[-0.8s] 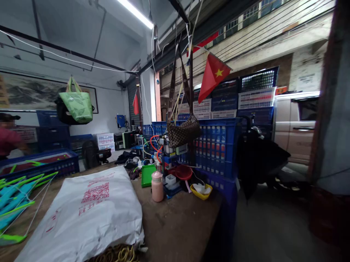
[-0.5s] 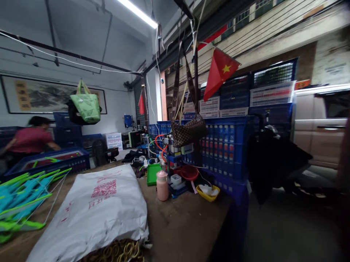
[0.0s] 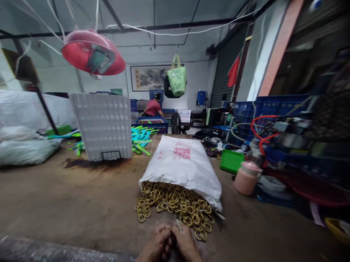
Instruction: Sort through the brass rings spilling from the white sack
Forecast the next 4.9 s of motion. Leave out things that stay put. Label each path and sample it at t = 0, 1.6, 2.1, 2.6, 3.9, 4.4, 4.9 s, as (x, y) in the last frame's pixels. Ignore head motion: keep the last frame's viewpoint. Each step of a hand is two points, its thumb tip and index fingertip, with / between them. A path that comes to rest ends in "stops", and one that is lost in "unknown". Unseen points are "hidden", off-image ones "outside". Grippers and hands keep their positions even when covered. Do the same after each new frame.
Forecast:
small trimming knife with a white handle: (179, 226) (179, 226) (179, 227) (179, 227) (180, 220) (174, 237) (172, 238)
handful of brass rings: hidden hidden hidden hidden (168, 231) (166, 238) (163, 237)

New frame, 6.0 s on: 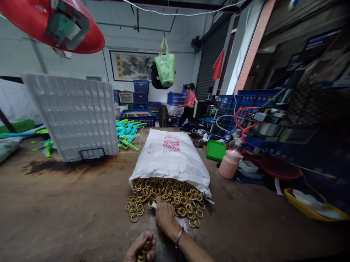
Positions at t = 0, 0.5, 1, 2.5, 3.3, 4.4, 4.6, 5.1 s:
small trimming knife with a white handle: (154, 205) (157, 210) (165, 220) (160, 229) (154, 203) (164, 222) (165, 219) (166, 216)
handful of brass rings: (142, 252) (141, 254) (154, 232) (152, 235) (141, 257) (155, 232) (158, 232) (154, 227)
right hand: (161, 208)/(157, 202) (162, 212)/(158, 207) (158, 224)/(161, 231) (164, 236)/(159, 235) (153, 205)/(155, 204) (158, 221)/(158, 227) (160, 219)/(158, 222) (161, 214)/(160, 223)

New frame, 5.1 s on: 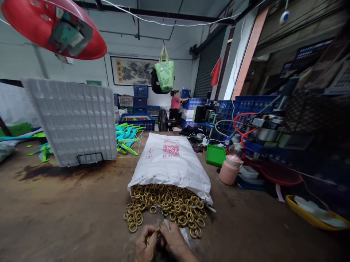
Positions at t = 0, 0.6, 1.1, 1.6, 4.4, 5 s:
small trimming knife with a white handle: (167, 225) (166, 224) (162, 233) (160, 235) (160, 232) (164, 229)
handful of brass rings: (154, 237) (156, 239) (154, 237) (151, 239) hidden (152, 245)
right hand: (161, 223)/(160, 233) (159, 225)/(159, 230) (165, 237)/(160, 238) (165, 242)/(157, 235) (163, 238)/(157, 235) (156, 229)/(159, 237)

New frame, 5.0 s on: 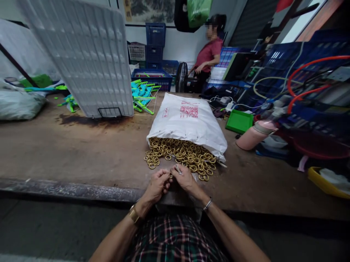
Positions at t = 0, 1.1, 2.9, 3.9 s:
handful of brass rings: (169, 178) (169, 177) (138, 214) (132, 232)
left hand: (172, 173)/(170, 176) (172, 173)/(171, 175) (142, 201)/(144, 206) (138, 219)/(137, 224)

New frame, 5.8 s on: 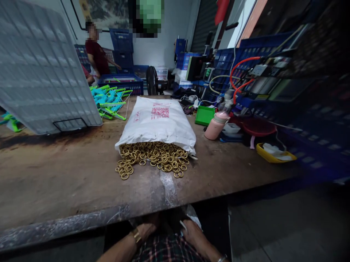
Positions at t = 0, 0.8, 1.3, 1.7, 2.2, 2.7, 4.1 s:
small trimming knife with a white handle: (183, 226) (186, 174) (172, 168) (167, 168) (164, 168) (165, 152) (172, 158)
right hand: (186, 229)/(181, 231) (183, 173)/(183, 164) (171, 168)/(173, 157) (170, 171)/(168, 158) (163, 169)/(161, 158) (163, 153)/(163, 148) (166, 156)/(169, 163)

